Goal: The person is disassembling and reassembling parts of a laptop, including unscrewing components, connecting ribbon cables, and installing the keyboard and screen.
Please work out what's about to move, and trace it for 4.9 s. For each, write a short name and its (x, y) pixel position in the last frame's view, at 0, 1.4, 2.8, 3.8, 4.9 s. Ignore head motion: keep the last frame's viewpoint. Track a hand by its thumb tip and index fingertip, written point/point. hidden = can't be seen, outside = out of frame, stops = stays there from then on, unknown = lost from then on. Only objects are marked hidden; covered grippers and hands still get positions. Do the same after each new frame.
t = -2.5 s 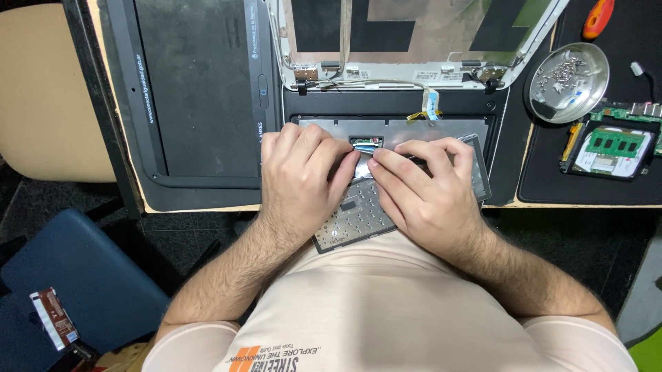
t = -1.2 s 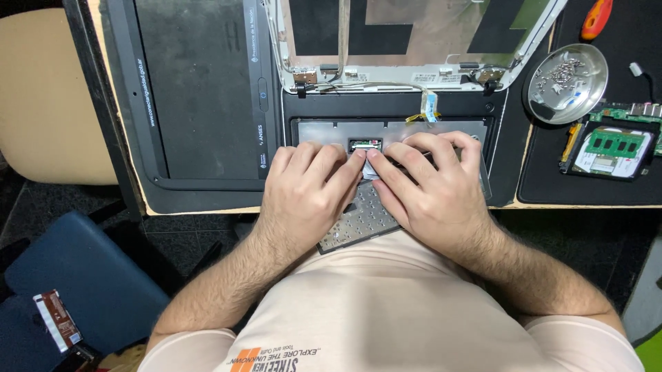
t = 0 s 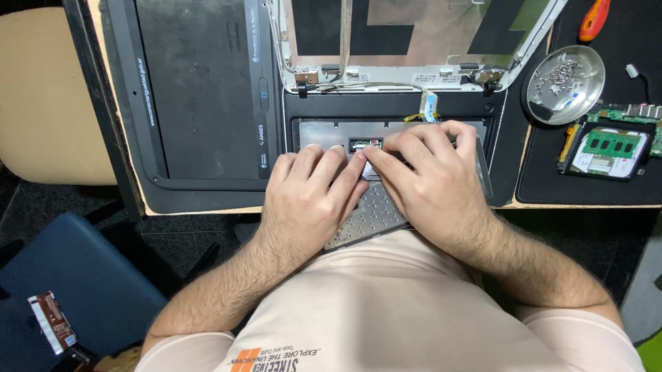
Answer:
black laptop keyboard: (385, 202) (406, 200) (398, 158) stops
left hand: (367, 178)/(361, 153) (365, 239)/(366, 189) (347, 157)/(340, 117) (343, 172)/(337, 138) (348, 177)/(327, 138)
right hand: (376, 157)/(369, 154) (453, 206)/(460, 179) (429, 106)/(449, 87) (447, 166)/(467, 142) (425, 186)/(458, 188)

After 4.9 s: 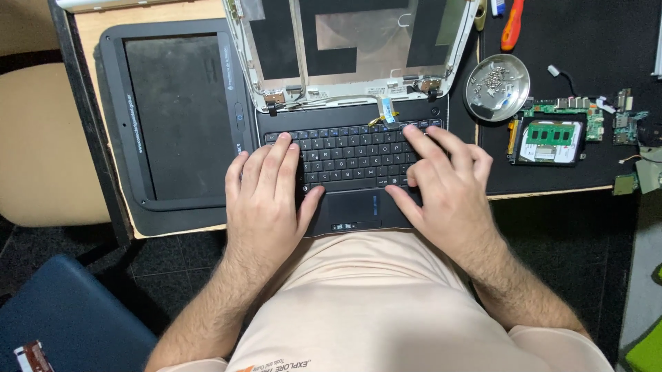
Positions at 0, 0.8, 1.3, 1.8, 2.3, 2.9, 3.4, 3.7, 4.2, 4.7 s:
left hand: (319, 183)/(295, 148) (345, 177)/(331, 147) (354, 188)/(342, 151) (368, 224)/(331, 142) (374, 220)/(345, 140) (342, 175)/(318, 140) (331, 146)/(294, 106) (291, 113)/(291, 102) (275, 93)/(291, 102) (274, 91)/(287, 100)
right hand: (390, 186)/(417, 183) (377, 186)/(403, 172) (370, 184)/(392, 169) (369, 217)/(396, 139) (365, 227)/(401, 138) (368, 231)/(394, 146) stops

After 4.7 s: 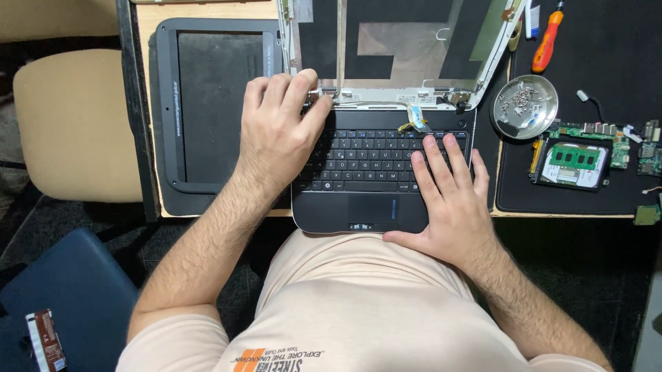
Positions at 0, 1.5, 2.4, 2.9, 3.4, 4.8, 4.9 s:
dark gray screen bezel: (221, 106) (199, 92) (202, 102) stops
left hand: (310, 89)/(322, 98) (260, 185)/(248, 165) (344, 214)/(344, 196) (369, 201)/(370, 182) (378, 229)/(367, 158) (436, 209)/(421, 206) (430, 204)/(415, 203)
right hand: (381, 237)/(414, 153) (406, 210)/(420, 172) (426, 212)/(435, 194) (399, 213)/(411, 179) (379, 234)/(406, 160) outside outside

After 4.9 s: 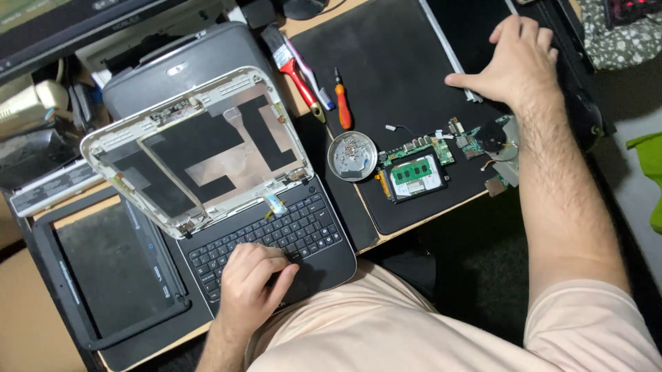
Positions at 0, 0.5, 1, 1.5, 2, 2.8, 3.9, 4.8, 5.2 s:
LCD screen panel: (481, 33) (474, 30) (416, 106) (277, 266) (268, 281) (255, 256) (247, 247) stops
left hand: (296, 264)/(287, 268) (274, 277)/(271, 281) (242, 283)/(244, 275) (209, 307)/(213, 293) (201, 310)/(210, 317) (211, 283)/(217, 280) (289, 277)/(257, 240) (280, 258)/(254, 240) (278, 256)/(256, 240)
right hand: (450, 81)/(496, 42) (457, 71)/(503, 31) (434, 194)/(459, 133) (325, 270)/(333, 215) (341, 261)/(336, 263) (319, 267)/(313, 253) (264, 205)/(262, 212) (263, 209)/(255, 206) (264, 208)/(254, 206)

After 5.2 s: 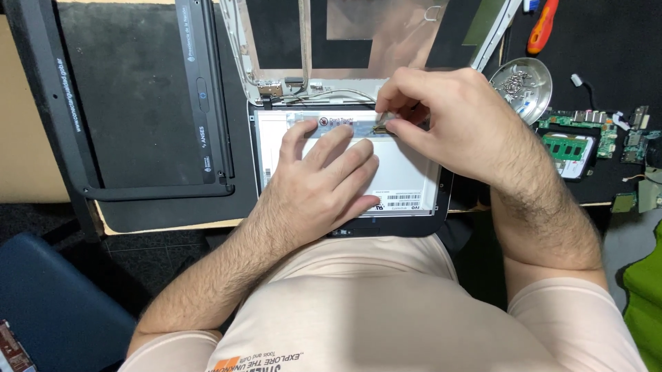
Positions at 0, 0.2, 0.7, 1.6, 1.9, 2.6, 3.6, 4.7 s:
left hand: (383, 189)/(369, 159) (382, 189)/(370, 160) (383, 190)/(370, 159) (384, 191)/(370, 160) (384, 189)/(369, 159) (384, 190)/(372, 157) (383, 190)/(376, 150) (296, 237)/(284, 191)
right hand: (391, 121)/(385, 113) (394, 120)/(387, 110) (396, 120)/(383, 108) (393, 118)/(381, 104) (392, 118)/(381, 103) (393, 121)/(372, 104) (384, 124)/(375, 110) (420, 220)/(425, 180)

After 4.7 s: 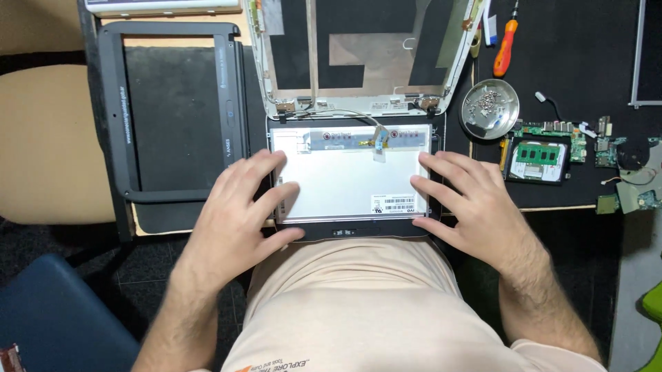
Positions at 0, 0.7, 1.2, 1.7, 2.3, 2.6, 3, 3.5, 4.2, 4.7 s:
LCD screen panel: (351, 174) (353, 180) (352, 174) (349, 162) (350, 168) (351, 162) (355, 161) (392, 77) (376, 42) (371, 35)
display cable with blue tag: (381, 138) (381, 138) (381, 138) (382, 127) (382, 132) (389, 123) (389, 120) hidden hidden hidden
left hand: (302, 233)/(293, 188) (301, 235)/(295, 197) (296, 238)/(284, 161) (290, 216)/(277, 151) (262, 175)/(278, 159) (272, 161)/(280, 153) (275, 155)/(282, 147) (261, 81)/(262, 72) (268, 56)/(261, 58) (273, 50)/(255, 31)
right hand: (414, 219)/(415, 181) (422, 210)/(427, 195) (430, 200)/(432, 185) (437, 196)/(428, 178) (440, 175)/(429, 168) (434, 177)/(432, 162) (434, 171)/(433, 162) (472, 74)/(492, 70) (462, 49)/(492, 26) (460, 42)/(481, 11)

